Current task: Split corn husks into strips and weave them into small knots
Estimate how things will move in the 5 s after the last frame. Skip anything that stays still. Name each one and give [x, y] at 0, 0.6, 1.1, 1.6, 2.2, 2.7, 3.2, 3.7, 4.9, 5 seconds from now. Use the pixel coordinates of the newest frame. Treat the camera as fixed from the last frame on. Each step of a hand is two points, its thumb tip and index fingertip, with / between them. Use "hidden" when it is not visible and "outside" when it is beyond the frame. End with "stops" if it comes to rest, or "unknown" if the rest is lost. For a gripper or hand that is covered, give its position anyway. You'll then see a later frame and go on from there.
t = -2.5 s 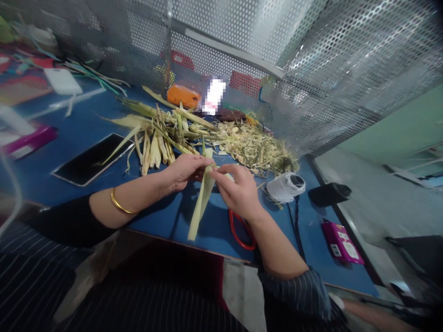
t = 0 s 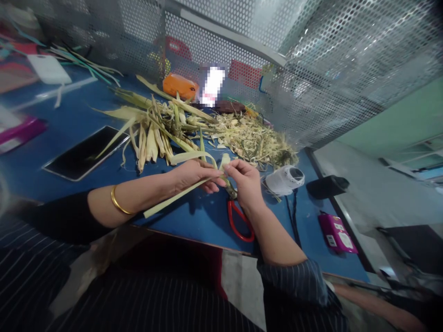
knotted corn husk strips: [219, 172] [204, 165] [223, 182] [204, 161] [212, 165] [222, 166] [222, 165] [213, 158] [220, 165] [219, 166]
left hand: [225, 173]/[224, 179] [214, 159]/[216, 162] [223, 187]/[221, 195] [212, 160]/[215, 158] [220, 162]/[224, 164] [222, 164]/[224, 170] [217, 169]/[225, 166] [217, 153]/[213, 155] [225, 171]/[221, 170] [222, 168]/[219, 170]
right hand: [223, 164]/[225, 170] [200, 194]/[198, 196] [225, 170]/[223, 177] [205, 186]/[200, 183] [214, 178]/[207, 177] [232, 161]/[235, 175] [230, 160]/[232, 170] [223, 172]/[218, 160] [226, 164]/[228, 165] [228, 164]/[235, 151]

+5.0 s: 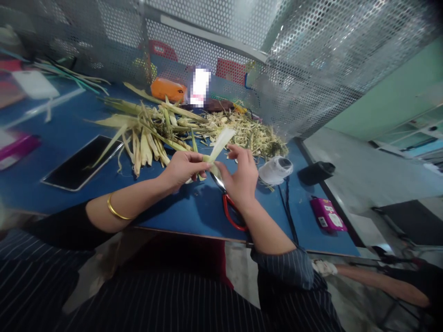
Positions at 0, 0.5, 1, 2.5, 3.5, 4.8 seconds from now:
knotted corn husk strips: [211, 163] [211, 177] [212, 173] [207, 158] [210, 160] [214, 169]
left hand: [214, 165]/[212, 167] [209, 178]/[209, 183] [211, 176]/[208, 181] [208, 154]/[206, 161] [213, 161]/[206, 155] [213, 170]/[210, 166]
right hand: [219, 161]/[225, 149] [214, 174]/[205, 170] [216, 166]/[210, 165] [217, 173]/[207, 171] [223, 160]/[218, 161] [215, 168]/[219, 180]

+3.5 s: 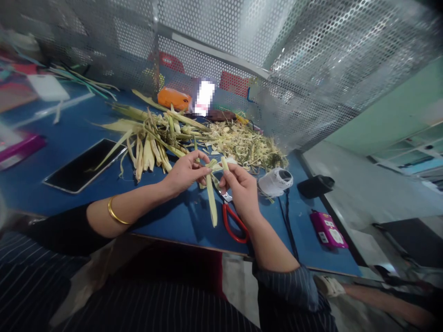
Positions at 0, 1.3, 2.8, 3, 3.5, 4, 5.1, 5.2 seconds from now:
knotted corn husk strips: [212, 169] [215, 178] [220, 196] [220, 196] [218, 204] [220, 195] [212, 175] [211, 178]
left hand: [214, 170]/[209, 163] [215, 179]/[211, 175] [217, 199]/[217, 203] [217, 199]/[220, 201] [213, 205]/[211, 211] [219, 197]/[224, 201] [217, 177]/[208, 182] [217, 180]/[207, 184]
right hand: [225, 169]/[220, 170] [217, 176]/[220, 189] [224, 168]/[228, 177] [215, 173]/[222, 182] [232, 163]/[233, 173] [254, 158]/[252, 166] [222, 173]/[221, 180] [222, 173]/[223, 182]

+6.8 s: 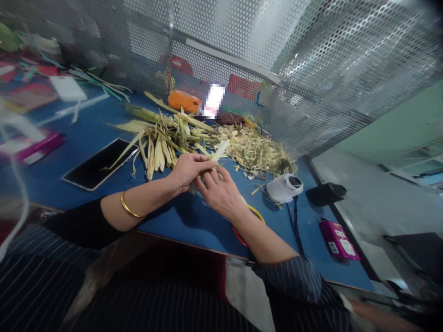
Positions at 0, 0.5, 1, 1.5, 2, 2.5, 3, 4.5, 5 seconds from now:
knotted corn husk strips: [215, 160] [216, 165] [213, 166] [217, 163] [221, 166] [220, 170] [220, 173] [228, 181] [227, 179]
left hand: [222, 164]/[213, 167] [224, 169]/[215, 173] [224, 165]/[217, 164] [224, 161]/[218, 159] [226, 163]/[228, 166] [228, 172]/[220, 173] [225, 168]/[215, 180] [230, 184]/[218, 195] [231, 184]/[219, 193]
right hand: [202, 185]/[197, 177] [212, 186]/[207, 184] [202, 203]/[199, 198] [224, 173]/[228, 171] [226, 174]/[225, 183] [226, 175]/[224, 180] [231, 172]/[228, 178] [228, 171]/[232, 180] [229, 171]/[225, 171]

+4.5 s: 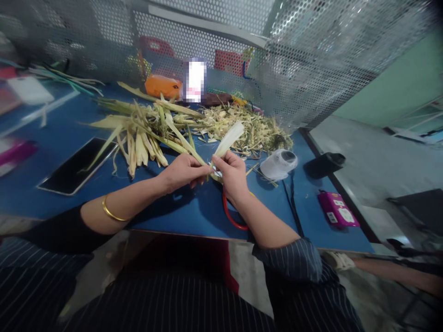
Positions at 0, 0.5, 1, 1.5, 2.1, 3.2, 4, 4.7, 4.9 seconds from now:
knotted corn husk strips: [213, 167] [211, 164] [211, 167] [209, 165] [208, 166] [208, 165] [206, 165] [203, 157] [205, 159]
left hand: [214, 170]/[205, 183] [216, 169]/[205, 180] [215, 171]/[204, 181] [211, 166]/[200, 178] [211, 167]/[199, 177] [213, 164]/[207, 173] [211, 165]/[197, 174] [208, 158]/[204, 162] [209, 158]/[207, 165]
right hand: [212, 156]/[217, 165] [211, 156]/[209, 157] [220, 150]/[217, 152] [242, 140]/[246, 144] [251, 133]/[243, 143] [235, 143]/[242, 130] [211, 165]/[214, 171] [208, 170]/[213, 179] [216, 160]/[215, 164]

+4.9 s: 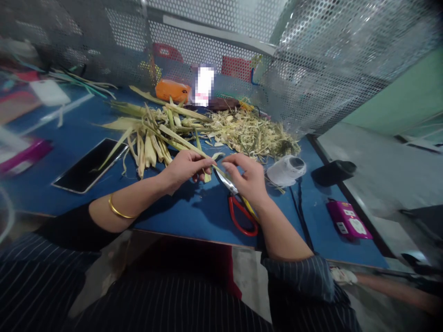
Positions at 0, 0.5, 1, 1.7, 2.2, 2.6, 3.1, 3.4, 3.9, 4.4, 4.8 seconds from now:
knotted corn husk strips: [213, 162] [216, 177] [213, 171] [213, 157] [218, 155] [219, 160] [227, 155] [223, 156] [209, 145] [211, 143] [208, 150]
left hand: [218, 162]/[214, 169] [220, 185]/[217, 193] [220, 169]/[211, 179] [214, 158]/[214, 158] [219, 158]/[219, 156] [219, 164]/[222, 153] [212, 149]/[213, 145] [222, 158]/[221, 163] [211, 142]/[209, 149] [212, 147]/[211, 145] [213, 150]/[209, 149]
right hand: [225, 164]/[223, 168] [214, 167]/[216, 171] [220, 167]/[217, 169] [220, 165]/[219, 166] [226, 162]/[219, 160] [221, 162]/[218, 161] [229, 157]/[228, 156] [231, 158]/[227, 153] [219, 164]/[220, 167] [222, 162]/[220, 169] [219, 166]/[217, 173]

